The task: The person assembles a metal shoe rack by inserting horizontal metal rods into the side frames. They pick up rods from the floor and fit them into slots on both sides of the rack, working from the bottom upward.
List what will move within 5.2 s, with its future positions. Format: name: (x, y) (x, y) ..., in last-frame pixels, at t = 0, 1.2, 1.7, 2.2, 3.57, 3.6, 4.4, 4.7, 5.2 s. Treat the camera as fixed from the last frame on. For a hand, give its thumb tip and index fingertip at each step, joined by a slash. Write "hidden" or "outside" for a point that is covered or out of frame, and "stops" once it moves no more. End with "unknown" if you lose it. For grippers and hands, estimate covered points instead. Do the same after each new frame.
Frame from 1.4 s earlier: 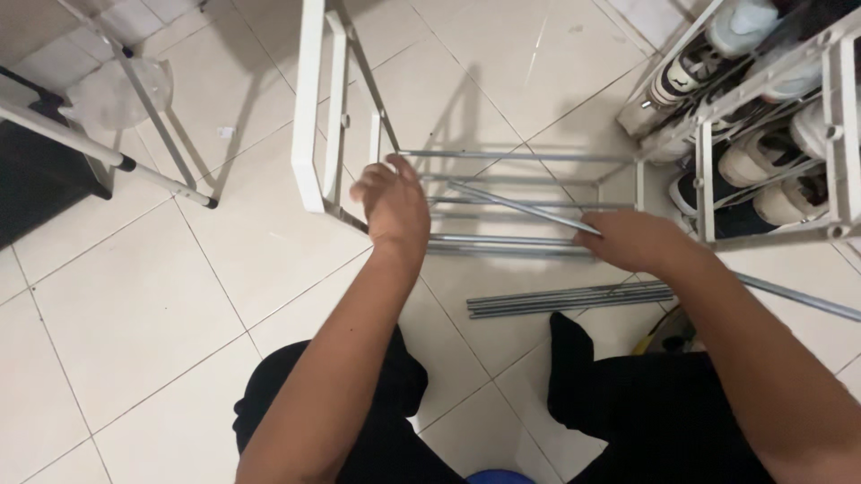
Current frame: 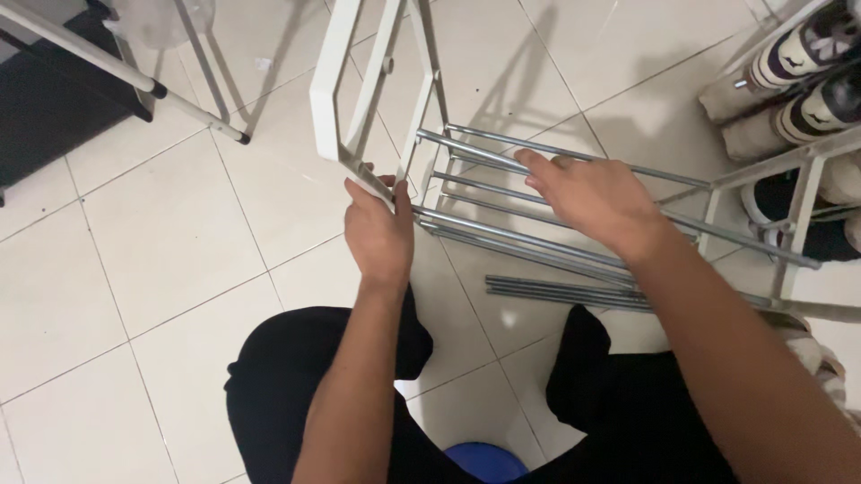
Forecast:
left hand: (403, 187)/(366, 173) (409, 176)/(394, 141) (410, 166)/(398, 151) (408, 164)/(398, 151) (407, 159)/(403, 150) (408, 158)/(403, 150) (415, 159)/(406, 143) stops
right hand: (539, 187)/(529, 160) (513, 176)/(477, 144) (506, 176)/(476, 144) (503, 173)/(478, 145) (452, 143)/(457, 150) (452, 142)/(457, 151) (443, 144)/(464, 144) (444, 138)/(466, 156) (443, 146)/(454, 146)

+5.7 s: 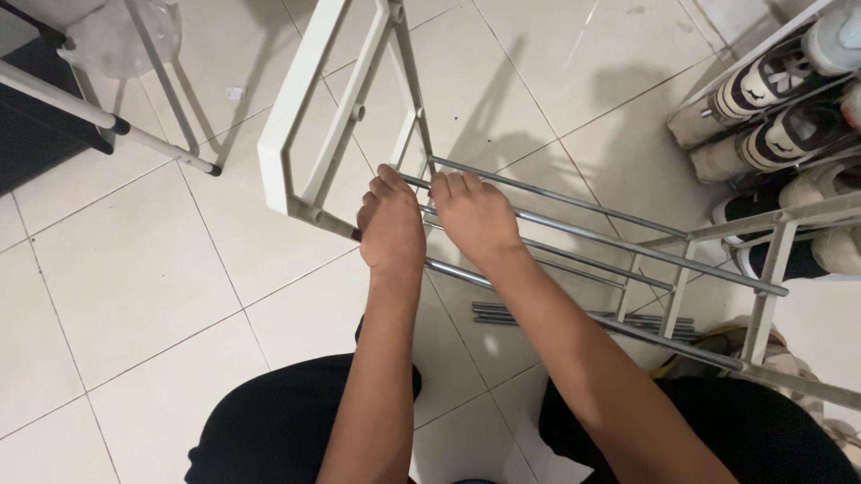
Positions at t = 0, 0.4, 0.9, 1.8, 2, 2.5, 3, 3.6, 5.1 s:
long gray metal rod: (592, 234) (588, 235) (588, 233) (593, 230) (592, 233) (592, 232) (590, 231) (591, 228) (502, 167)
partly assembled shoe rack with white side frames: (552, 250) (548, 250) (548, 247) (551, 244) (551, 248) (552, 244) (554, 244) (558, 240) (498, 203)
left hand: (395, 198)/(379, 175) (397, 201)/(377, 169) (397, 198)/(380, 173) (401, 201)/(376, 164) (401, 200)/(376, 163) (399, 198)/(377, 162) (401, 196)/(379, 161) (404, 191)/(383, 160) (646, 148)/(621, 143)
right hand: (442, 197)/(442, 185) (426, 189)/(435, 196) (431, 183)/(438, 188) (435, 186)/(453, 188) (433, 191)/(456, 190) (444, 200)/(458, 189) (446, 187)/(467, 194) (468, 202)/(490, 174) (671, 161)/(706, 124)

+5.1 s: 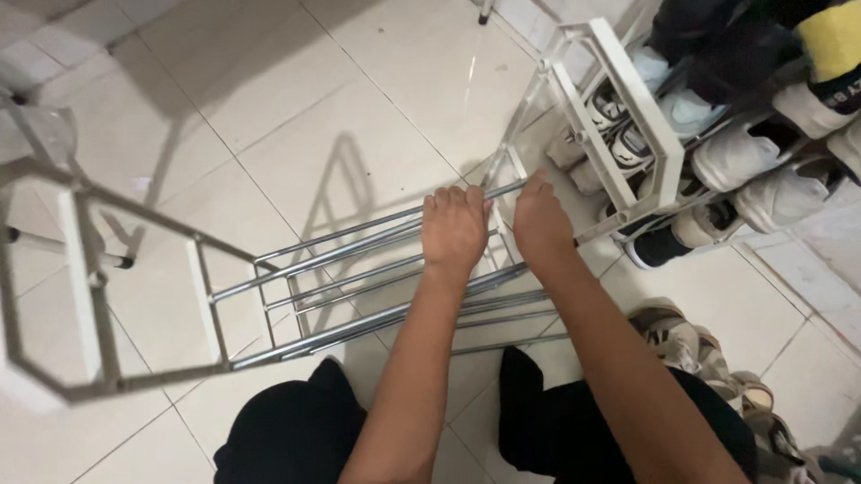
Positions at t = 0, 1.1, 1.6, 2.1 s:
left hand: (491, 203)/(472, 202) (507, 199)/(505, 187) (505, 201)/(503, 203) (503, 205)/(505, 207)
right hand: (526, 206)/(545, 171) (518, 204)/(527, 190) stops

